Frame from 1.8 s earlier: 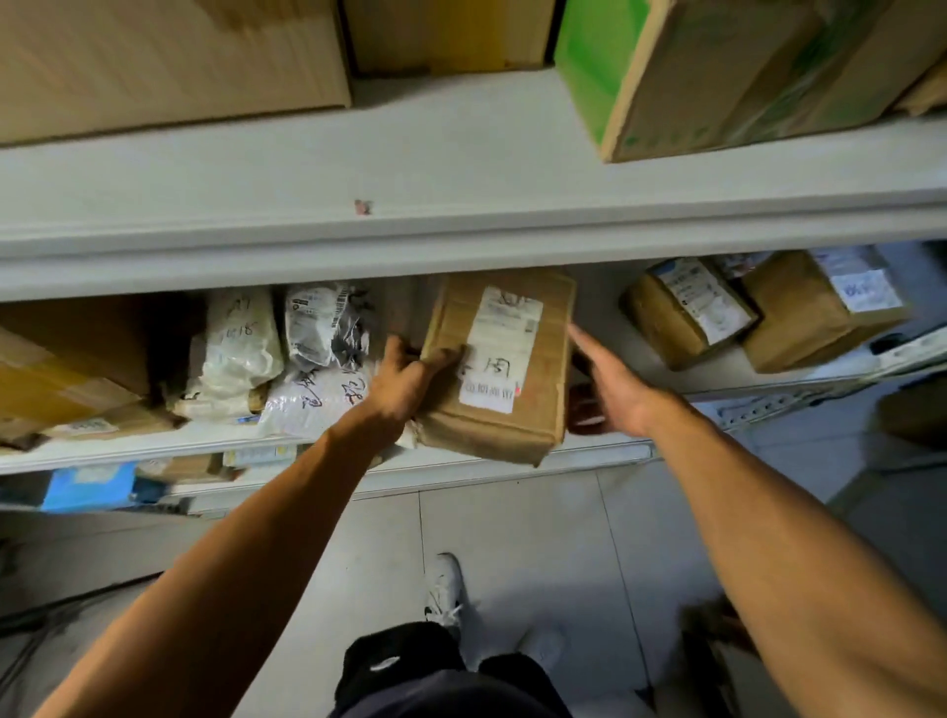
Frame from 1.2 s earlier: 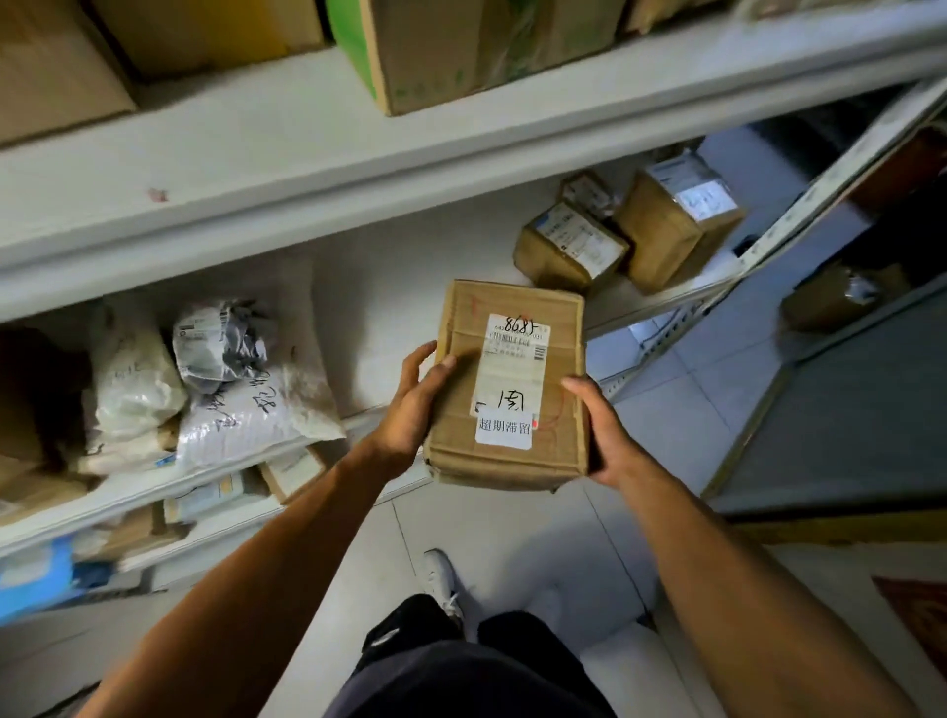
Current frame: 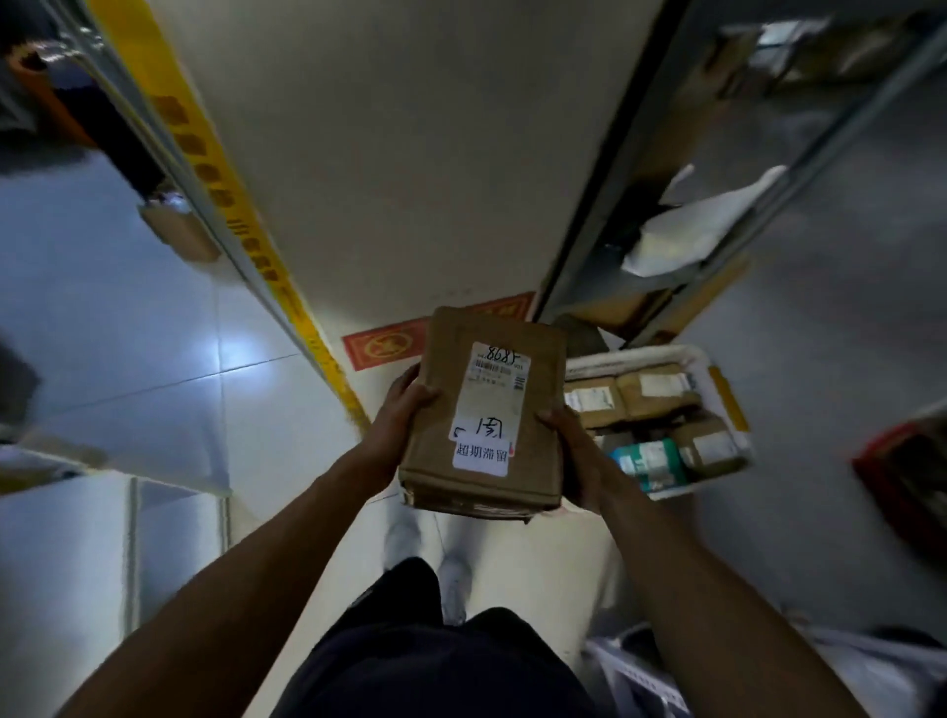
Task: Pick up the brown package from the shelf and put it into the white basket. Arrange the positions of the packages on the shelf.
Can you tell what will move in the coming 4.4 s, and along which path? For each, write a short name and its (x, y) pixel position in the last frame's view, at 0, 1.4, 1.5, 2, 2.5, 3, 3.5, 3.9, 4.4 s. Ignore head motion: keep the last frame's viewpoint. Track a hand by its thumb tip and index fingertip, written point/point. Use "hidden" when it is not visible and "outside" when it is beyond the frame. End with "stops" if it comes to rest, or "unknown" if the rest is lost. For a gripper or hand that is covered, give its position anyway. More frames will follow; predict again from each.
brown box marked 8685: (485, 412) (689, 385) (697, 379) (689, 372) (690, 379) (690, 379) hidden hidden hidden
left hand: (441, 389)/(437, 373) (689, 358)/(665, 370) (679, 360)/(661, 373) (661, 361)/(659, 360) (683, 346)/(681, 346) (626, 345)/(622, 345) (282, 633)/(280, 614) outside outside
right hand: (529, 408)/(522, 405) (708, 413)/(709, 424) (712, 402)/(713, 416) (662, 389)/(681, 387) (696, 388)/(693, 392) (642, 345)/(631, 339) (335, 552)/(324, 539) outside outside

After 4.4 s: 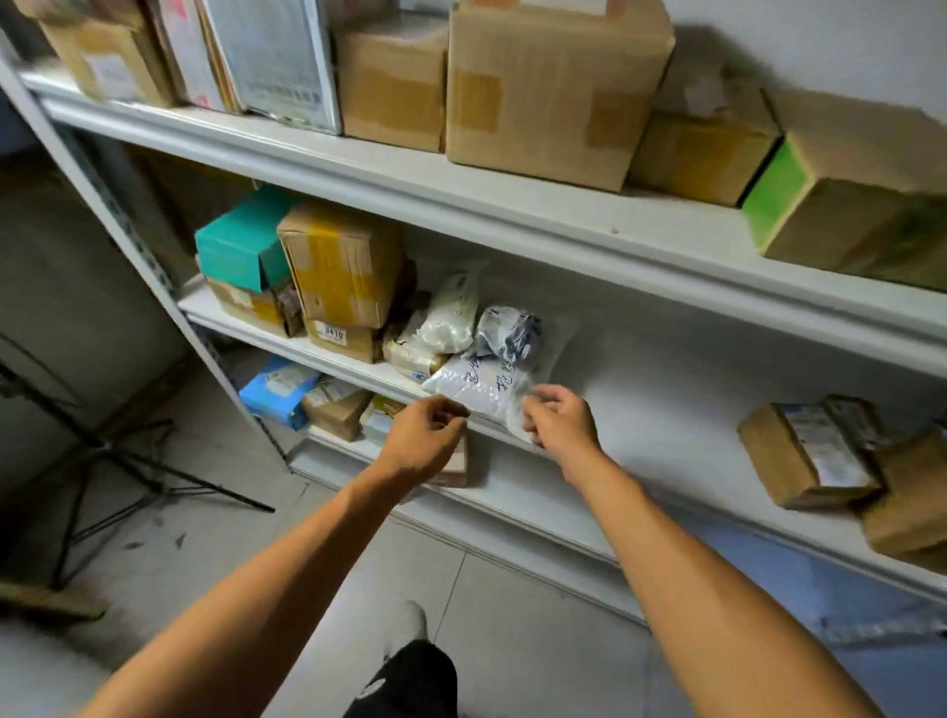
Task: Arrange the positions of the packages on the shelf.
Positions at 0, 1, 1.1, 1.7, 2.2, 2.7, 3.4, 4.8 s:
small crumpled grey mailer: (507, 333) (531, 343) (528, 346) (599, 405) (701, 414) stops
narrow white plastic parcel: (451, 311) (451, 311) (451, 311) (451, 311) (451, 308) (595, 415) (594, 381) (654, 414)
large white mailer with handwriting: (485, 382) (485, 382) (485, 382) (485, 382) (485, 382) (485, 382) (485, 382) (531, 350)
left hand: (463, 420)/(469, 416) (512, 317)/(532, 314) (521, 326)/(538, 323) (564, 399)/(582, 374) (482, 325)/(447, 290) (543, 472)/(559, 399) (585, 402)/(589, 363) (509, 382)/(505, 342)
right hand: (518, 401)/(527, 397) (589, 316)/(563, 340) (591, 313)/(571, 341) (602, 388)/(598, 388) (578, 433)/(580, 433) (603, 389)/(574, 395) (639, 413)/(632, 419) (567, 389)/(555, 396)

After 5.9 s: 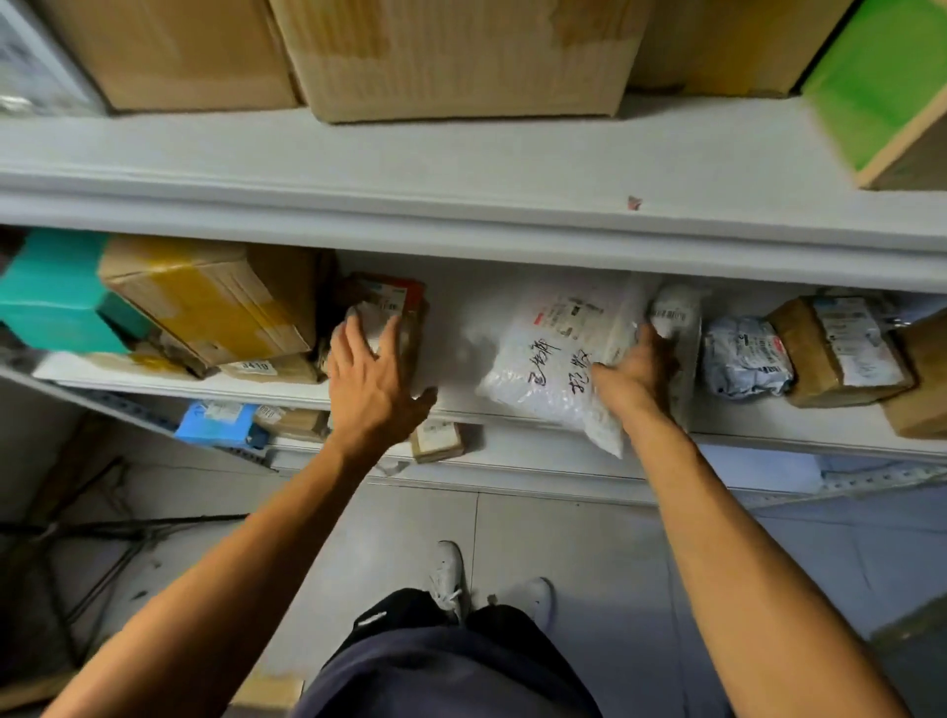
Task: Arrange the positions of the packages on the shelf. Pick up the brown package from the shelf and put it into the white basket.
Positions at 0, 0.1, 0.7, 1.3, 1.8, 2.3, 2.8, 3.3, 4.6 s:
small crushed brown box with red-edged label: (379, 318) (377, 325) (450, 340) (554, 345) (753, 335) (743, 324) stops
brown box with yellow tape: (212, 298) (212, 298) (212, 298) (212, 298) (212, 298) (212, 298) (210, 285) (238, 288) (539, 558)
left hand: (438, 390)/(390, 315) (413, 379)/(363, 317) (408, 341)/(461, 342) (556, 436)/(532, 333) (493, 423)/(484, 380) (294, 380)/(290, 359) (181, 384)/(164, 314) (175, 406)/(189, 352) (468, 537)/(507, 519)
right hand: (585, 368)/(631, 324) (573, 372)/(606, 326) (520, 362)/(525, 353) (547, 347)/(572, 341) (743, 332)/(753, 351) (482, 361)/(500, 337) (105, 321)/(276, 268) (167, 315)/(324, 275) (643, 590)/(587, 552)

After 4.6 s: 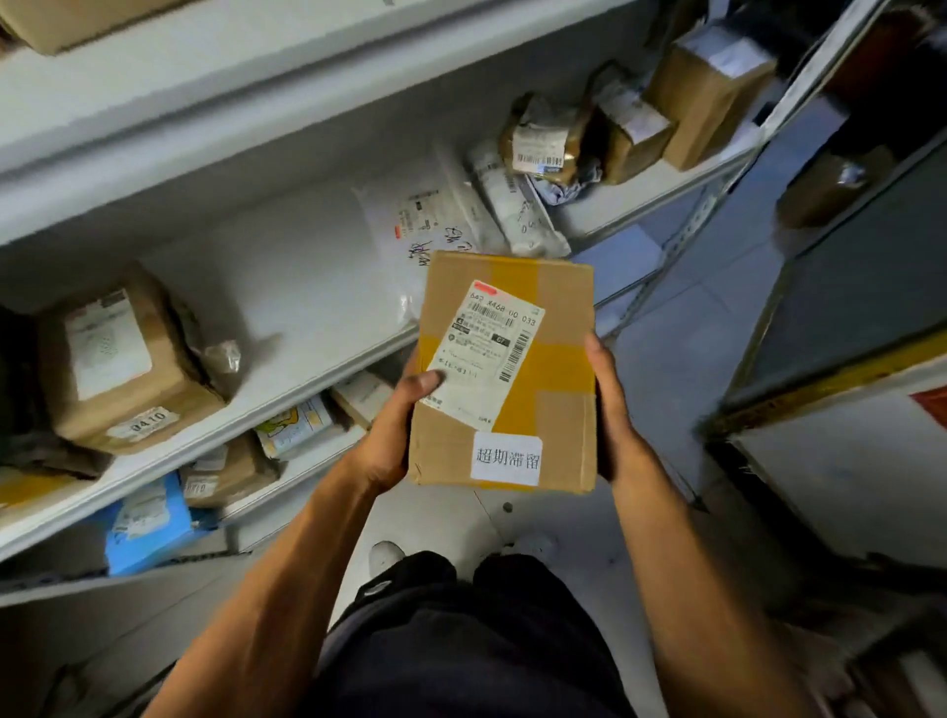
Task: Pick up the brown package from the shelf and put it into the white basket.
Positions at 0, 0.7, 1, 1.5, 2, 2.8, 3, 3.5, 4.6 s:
brown box with yellow tape: (505, 372) (930, 510) outside outside outside outside outside outside hidden
left hand: (443, 384)/(467, 372) (932, 465)/(876, 480) outside outside outside outside outside outside (782, 382)/(769, 366)
right hand: (584, 337)/(535, 346) outside/(933, 504) outside outside outside outside outside outside (811, 389)/(787, 363)

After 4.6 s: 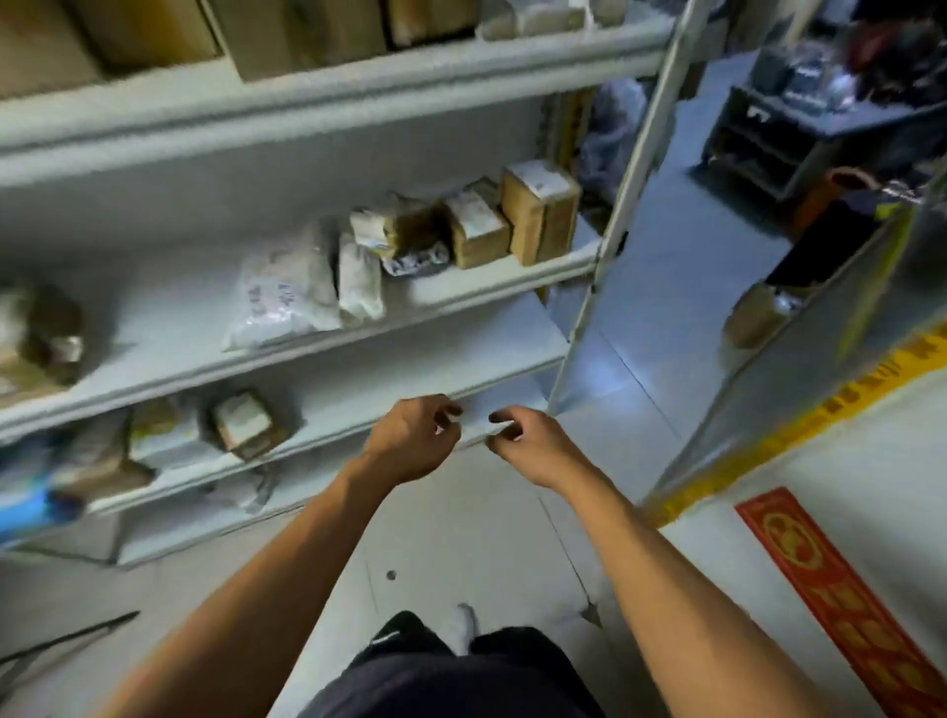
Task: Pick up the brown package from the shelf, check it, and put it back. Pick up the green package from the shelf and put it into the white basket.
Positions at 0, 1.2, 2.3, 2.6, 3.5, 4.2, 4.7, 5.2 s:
brown box labelled 2410: (33, 340) (33, 340) (152, 378) (190, 393) (95, 362) (108, 315) (96, 305) (96, 305)
left hand: (453, 425)/(458, 414) outside outside (17, 372)/(60, 349) outside/(32, 368) outside outside outside
right hand: (488, 438)/(490, 417) (15, 378)/(56, 341) (131, 362)/(72, 391) (178, 371)/(126, 401) (67, 340)/(78, 352) (50, 328)/(75, 320) outside outside

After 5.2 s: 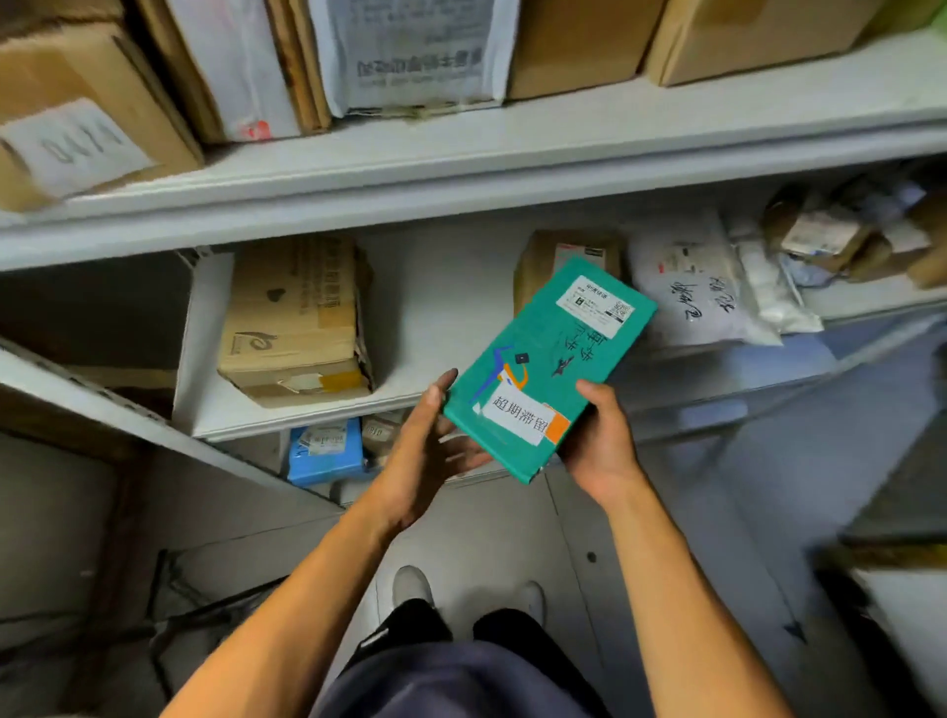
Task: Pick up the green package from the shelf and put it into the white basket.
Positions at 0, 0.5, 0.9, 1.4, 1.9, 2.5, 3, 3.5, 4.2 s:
long teal green box: (550, 367) (868, 497) outside outside outside outside outside outside outside
left hand: (447, 385)/(465, 378) (803, 535)/(772, 494) outside outside outside outside outside outside outside
right hand: (566, 387)/(546, 365) (868, 517)/(815, 487) outside outside outside outside outside outside outside

